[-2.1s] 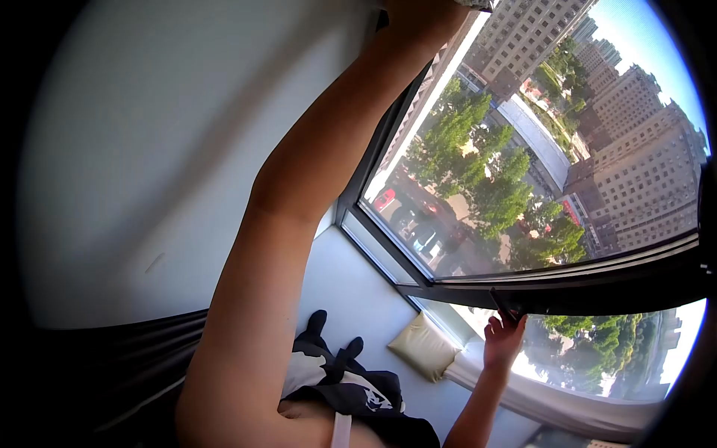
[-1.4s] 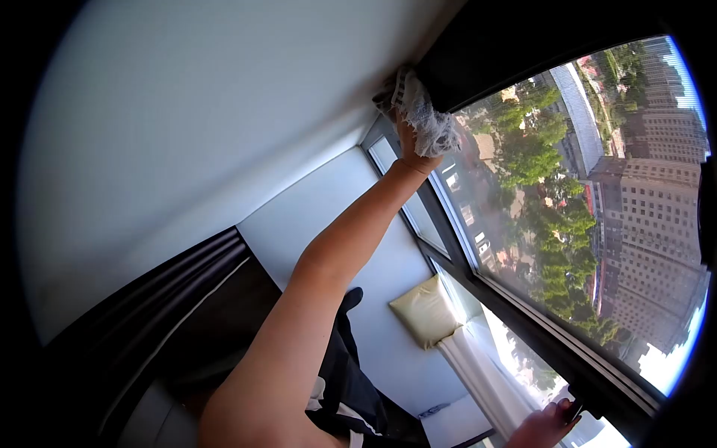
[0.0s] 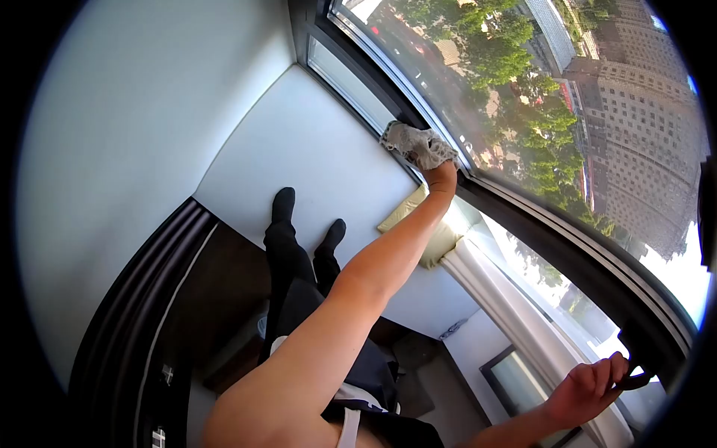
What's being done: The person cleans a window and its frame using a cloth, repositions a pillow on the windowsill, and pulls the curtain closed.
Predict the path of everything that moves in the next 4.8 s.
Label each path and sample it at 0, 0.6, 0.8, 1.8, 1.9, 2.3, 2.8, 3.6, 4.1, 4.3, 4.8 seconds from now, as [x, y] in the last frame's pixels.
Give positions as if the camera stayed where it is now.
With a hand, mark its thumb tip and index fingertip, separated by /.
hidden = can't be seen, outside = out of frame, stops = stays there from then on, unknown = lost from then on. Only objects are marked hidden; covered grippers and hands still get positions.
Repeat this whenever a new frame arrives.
gray cleaning cloth: [419, 144] [454, 184] [460, 186] [326, 35] [329, 38] [345, 53] [462, 210] [426, 281] [450, 252] [491, 186] [521, 214]
left hand: [441, 146]/[429, 134] [460, 173]/[464, 174] [469, 177]/[470, 175] [321, 28]/[312, 29] [324, 25]/[315, 23] [349, 47]/[344, 48] [458, 190]/[470, 180] [397, 281]/[405, 247] [452, 223]/[470, 222] [493, 186]/[481, 174] [545, 221]/[535, 212]
right hand: [624, 374]/[618, 375] [621, 372]/[619, 369] [623, 371]/[618, 368] [617, 377]/[618, 368] [619, 377]/[619, 370] [623, 376]/[621, 368] [628, 368]/[623, 356] [429, 311]/[433, 283] [502, 378]/[530, 362] [594, 398]/[618, 389] [600, 380]/[624, 371]

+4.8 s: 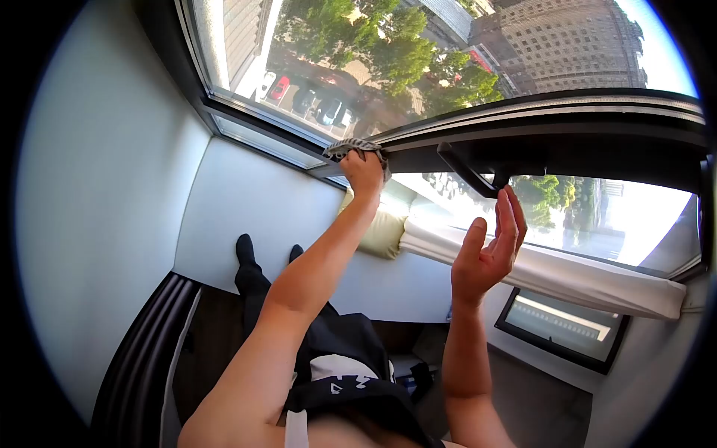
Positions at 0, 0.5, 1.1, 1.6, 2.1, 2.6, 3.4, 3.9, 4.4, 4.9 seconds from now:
gray cleaning cloth: [358, 152] [456, 126] [467, 116] [460, 124] [658, 112] [559, 172] hidden hidden [683, 141] hidden
left hand: [377, 146]/[374, 146] [464, 151]/[457, 134] [454, 137]/[475, 133] [443, 127]/[468, 126] [629, 140]/[652, 127] [541, 193]/[564, 186] unknown
right hand: [482, 215]/[499, 189] [486, 224]/[491, 193] [489, 221]/[494, 193] [491, 226]/[497, 197] [486, 227]/[495, 199] [483, 232]/[496, 205] [477, 231]/[491, 204] [474, 229]/[487, 203] [470, 228]/[483, 201] [468, 225]/[480, 195]

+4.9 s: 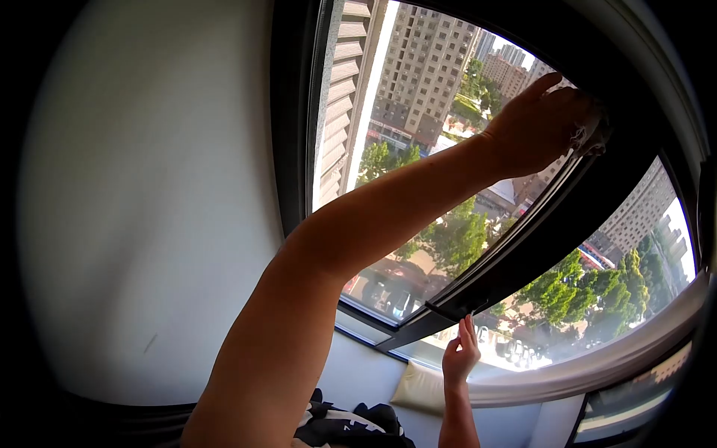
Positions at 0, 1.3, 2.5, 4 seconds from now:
gray cleaning cloth: [587, 128] [536, 191] [444, 226] [323, 214]
left hand: [565, 127]/[576, 111] [527, 209]/[547, 195] [419, 227]/[429, 221] [336, 225]/[332, 208]

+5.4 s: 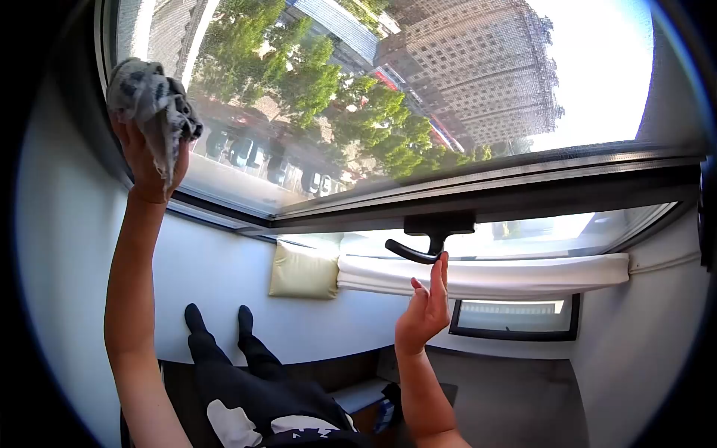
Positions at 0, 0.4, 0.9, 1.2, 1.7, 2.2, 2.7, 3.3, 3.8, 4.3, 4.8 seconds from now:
gray cleaning cloth: [155, 110] [162, 127] [347, 204] [168, 147] [196, 184] [278, 217] [152, 185] [163, 196] [262, 224] [243, 202] [227, 253]
left hand: [179, 119]/[171, 90] [204, 134]/[185, 108] [329, 210]/[344, 209] [189, 154]/[187, 137] [223, 183]/[200, 173] [288, 225]/[283, 215] [166, 187]/[156, 183] [172, 189]/[160, 185] [274, 235]/[266, 223] [246, 196]/[235, 195] [56, 226]/[62, 207]
right hand: [428, 286]/[435, 259] [425, 285]/[435, 257] [426, 285]/[435, 257] [427, 285]/[443, 258] [431, 284]/[449, 261] [440, 282]/[457, 259] [440, 281]/[460, 261] [418, 286]/[461, 260] [405, 289]/[452, 256] [442, 272]/[445, 259] [438, 267]/[437, 256]

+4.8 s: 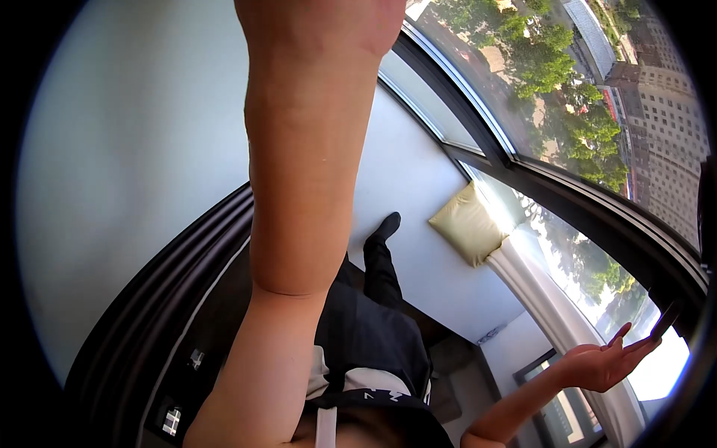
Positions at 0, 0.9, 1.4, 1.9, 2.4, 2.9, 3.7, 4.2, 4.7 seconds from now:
gray cleaning cloth: [474, 159] [379, 228] [367, 232] [390, 169] [498, 172] [432, 86] [391, 45] [463, 155] [443, 121]
left hand: outside [364, 230]/[384, 215] [371, 242]/[366, 227] [326, 166]/[330, 160] [357, 121]/[361, 120] [334, 111]/[338, 110] [335, 123]/[338, 121] [337, 130]/[338, 128] [337, 131]/[338, 129]
right hand: [631, 335]/[640, 325] [394, 253]/[409, 214] [379, 212]/[360, 217] [394, 156]/[386, 156] [489, 175]/[489, 169] [424, 94]/[419, 88] [389, 55]/[378, 48] [458, 160]/[457, 153] [439, 131]/[434, 127]

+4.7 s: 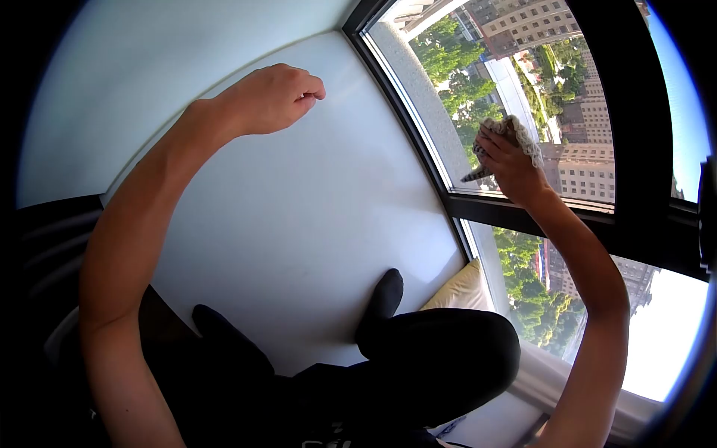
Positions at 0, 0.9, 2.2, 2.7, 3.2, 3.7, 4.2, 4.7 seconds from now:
gray cleaning cloth: [506, 143] [453, 84] [426, 52] [458, 184] [452, 176] [392, 58] [377, 36] [406, 83]
left hand: [308, 97]/[309, 96] [307, 89]/[310, 85] [291, 103]/[288, 102] [282, 99]/[282, 95] [272, 109]/[275, 106] [277, 115]/[281, 114] [259, 122]/[261, 121] [233, 108]/[237, 103]
right hand: [495, 162]/[485, 153] [440, 103]/[426, 94] [397, 78]/[390, 73] [450, 201]/[447, 194] [445, 186]/[439, 178] [380, 69]/[376, 63] [370, 54]/[367, 48] [399, 104]/[394, 93]

